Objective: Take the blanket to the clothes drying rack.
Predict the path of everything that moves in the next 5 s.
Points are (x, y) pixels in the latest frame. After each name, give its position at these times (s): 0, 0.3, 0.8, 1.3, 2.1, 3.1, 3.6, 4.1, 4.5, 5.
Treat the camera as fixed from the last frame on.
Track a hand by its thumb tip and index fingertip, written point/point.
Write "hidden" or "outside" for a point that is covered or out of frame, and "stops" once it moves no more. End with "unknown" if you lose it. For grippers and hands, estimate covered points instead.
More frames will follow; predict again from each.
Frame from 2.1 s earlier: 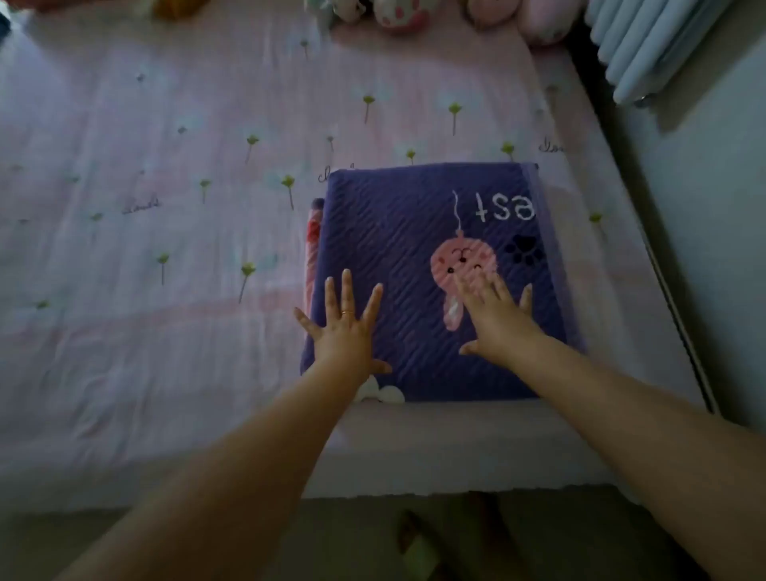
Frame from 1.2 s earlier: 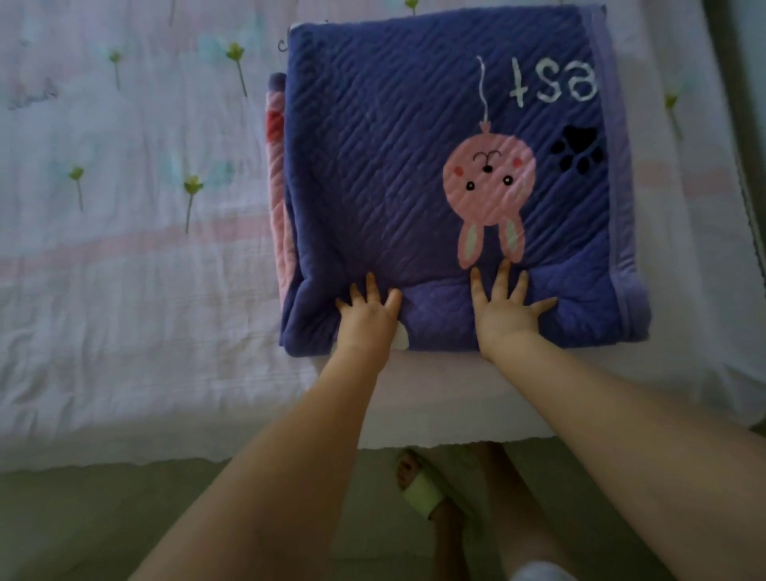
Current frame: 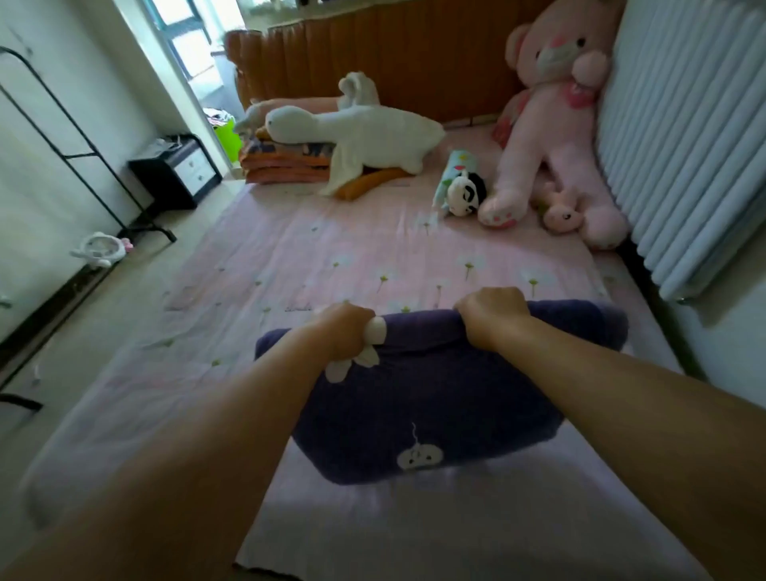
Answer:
purple and pink quilted blanket: (437, 389) (335, 404) (58, 438) outside outside outside outside outside outside outside
left hand: (364, 333)/(369, 332) (212, 324)/(226, 318) outside outside outside outside outside outside outside outside
right hand: (473, 322)/(461, 317) (341, 284)/(333, 268) outside outside outside outside outside outside outside outside

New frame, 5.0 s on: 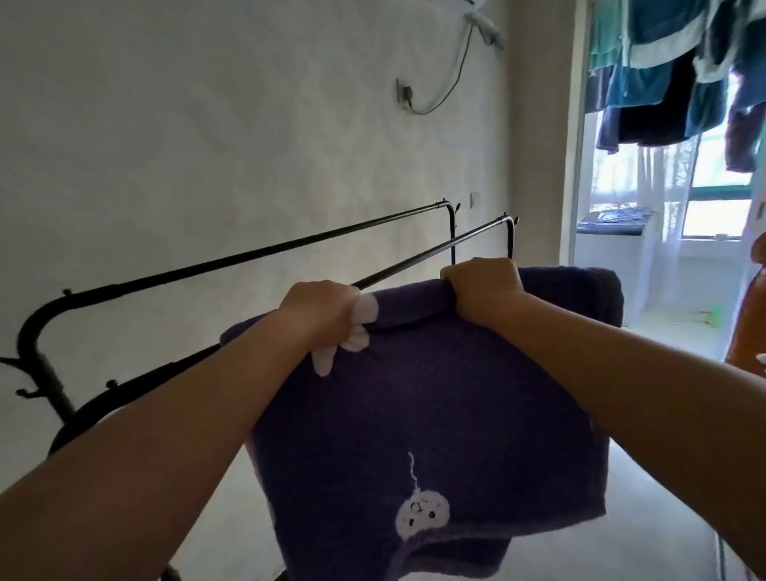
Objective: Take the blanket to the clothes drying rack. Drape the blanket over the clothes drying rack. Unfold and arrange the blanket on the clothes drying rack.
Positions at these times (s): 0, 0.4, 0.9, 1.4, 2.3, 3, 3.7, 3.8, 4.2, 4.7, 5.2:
purple and pink quilted blanket: (429, 413) (402, 321) (384, 274) (374, 263) (389, 312) (398, 315) (399, 312) (401, 312) (422, 305) (431, 302) (426, 298)
left hand: (354, 322)/(349, 323) (336, 256)/(337, 220) (319, 186)/(311, 166) (299, 192)/(296, 188) (345, 266)/(324, 282) (338, 293)/(317, 278) (357, 402)/(325, 359) (356, 401)/(343, 350) (403, 330)/(389, 319) (423, 326)/(411, 285) (403, 300)/(390, 277)
right hand: (458, 285)/(444, 281) (435, 227)/(427, 221) (396, 171)/(392, 170) (362, 172)/(359, 169) (352, 240)/(349, 237) (367, 288)/(354, 268) (365, 288)/(356, 268) (365, 289)/(356, 270) (392, 285)/(376, 264) (422, 317)/(408, 313) (448, 334)/(427, 298)

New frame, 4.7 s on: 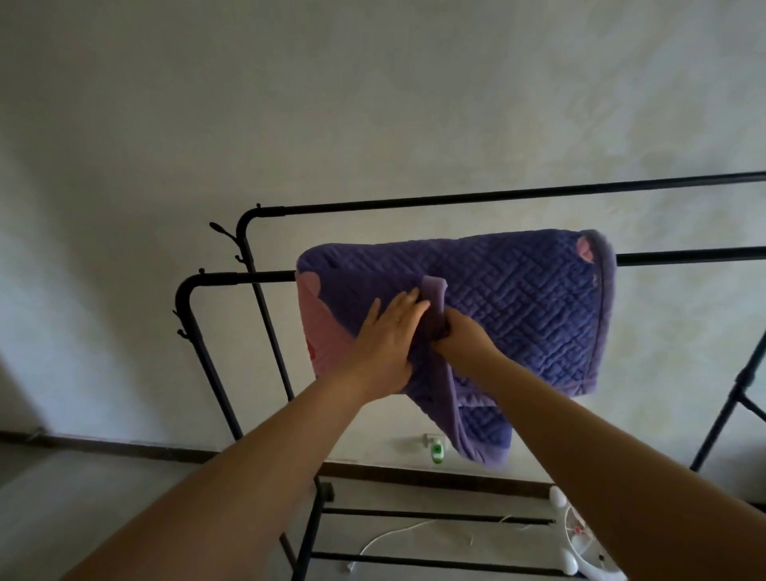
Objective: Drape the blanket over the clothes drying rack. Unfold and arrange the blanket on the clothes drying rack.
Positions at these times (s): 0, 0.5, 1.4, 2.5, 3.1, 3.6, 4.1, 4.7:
purple and pink quilted blanket: (461, 329) (448, 322) (450, 320) (442, 323) (444, 315) (450, 304) (459, 304) (459, 326)
left hand: (407, 349)/(423, 294) (405, 307)/(402, 272) (439, 327)/(444, 309) (425, 257)/(414, 235) (419, 218)/(399, 198) (371, 239)/(371, 241) (379, 281)/(356, 246) (367, 267)/(365, 248)
right hand: (436, 340)/(431, 327) (435, 379)/(467, 321) (459, 269)/(458, 258) (498, 283)/(503, 269) (373, 257)/(441, 190) (406, 181)/(428, 144) (414, 170)/(412, 157) (437, 262)/(439, 244)

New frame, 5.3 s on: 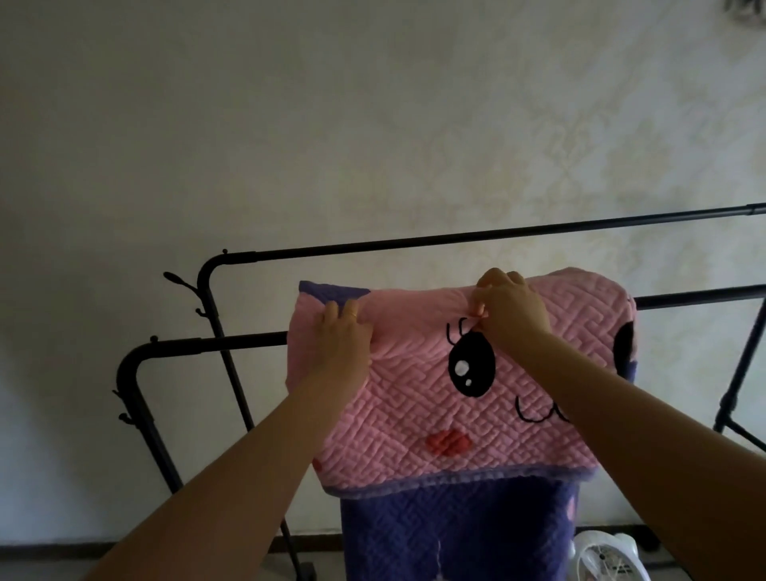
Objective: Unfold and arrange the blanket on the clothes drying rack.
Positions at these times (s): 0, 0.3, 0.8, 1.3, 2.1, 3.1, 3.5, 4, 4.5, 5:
purple and pink quilted blanket: (461, 413) (470, 427) (460, 401) (473, 449) (473, 449) (461, 435) (455, 426) (440, 417) (450, 428) (448, 436)
left hand: (366, 346)/(365, 339) (368, 364)/(371, 366) (364, 417)/(362, 418) (405, 384)/(401, 318) (572, 334)/(543, 297) (575, 315)/(572, 313) (448, 286)/(439, 290) (371, 286)/(360, 290) (335, 298)/(339, 286) (426, 317)/(408, 308)
right hand: (479, 314)/(471, 312) (492, 337)/(481, 331) (493, 386)/(494, 385) (502, 403)/(485, 331) (626, 344)/(614, 291) (604, 299)/(596, 292) (610, 301)/(603, 294) (503, 323)/(506, 312) (435, 330)/(434, 311) (430, 317)/(429, 313)

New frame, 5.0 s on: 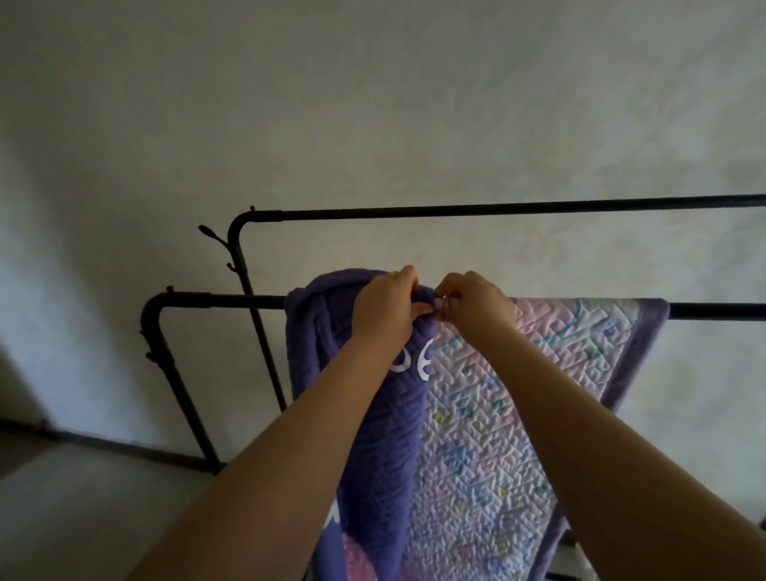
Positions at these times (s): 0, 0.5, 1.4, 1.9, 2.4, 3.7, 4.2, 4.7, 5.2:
purple and pink quilted blanket: (455, 425) (442, 438) (388, 420) (399, 416) (425, 414) (466, 417) (442, 421) (414, 405) (389, 408)
left hand: (430, 298)/(411, 287) (356, 275)/(360, 271) (241, 281)/(249, 276) (309, 286)/(300, 281) (295, 265)/(292, 268) (271, 261)/(271, 249) (247, 267)/(255, 267) (165, 259)/(189, 253) (147, 284)/(165, 282)
right hand: (435, 299)/(437, 294) (431, 307)/(435, 299) (306, 303)/(312, 290) (316, 288)/(327, 285) (469, 266)/(485, 268) (510, 280)/(523, 284) (332, 294)/(327, 289) (396, 267)/(408, 267) (288, 277)/(288, 277)

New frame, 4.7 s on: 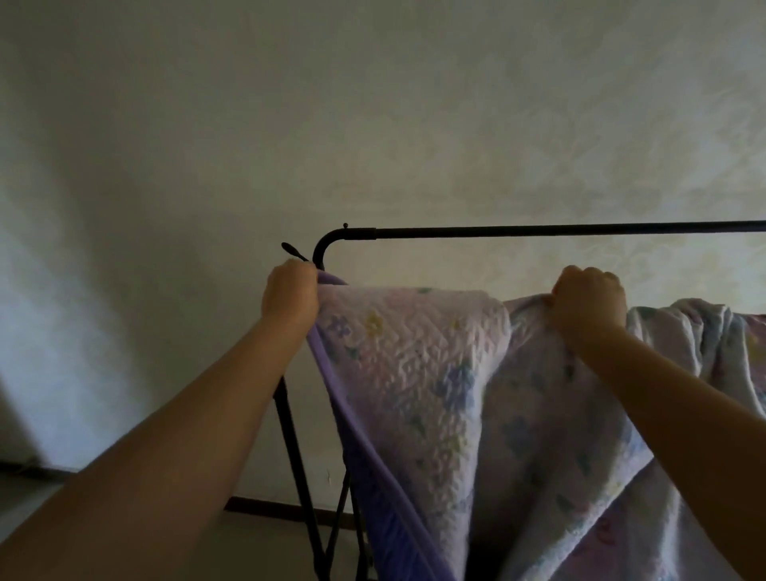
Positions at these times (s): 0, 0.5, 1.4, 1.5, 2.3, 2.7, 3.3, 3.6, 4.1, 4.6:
purple and pink quilted blanket: (539, 431) (490, 435) (474, 436) (469, 434) (440, 437) (475, 451) (519, 430) (536, 449) (577, 472) (549, 442)
left hand: (304, 278)/(322, 272) (269, 306)/(282, 303) (257, 346)/(270, 310) (244, 339)/(259, 308) (354, 316)/(351, 311) (377, 313)/(385, 313) (367, 295)/(376, 287) (471, 312)/(447, 319) (499, 317)/(491, 314) (507, 309)/(488, 323)
right hand: (564, 288)/(572, 288) (446, 298)/(439, 297) (417, 305)/(418, 304) (409, 296)/(410, 294) (418, 287)/(428, 296) (467, 320)/(471, 317) (602, 275)/(602, 279) (585, 287)/(578, 287) (636, 333)/(628, 311) (753, 289)/(753, 287)

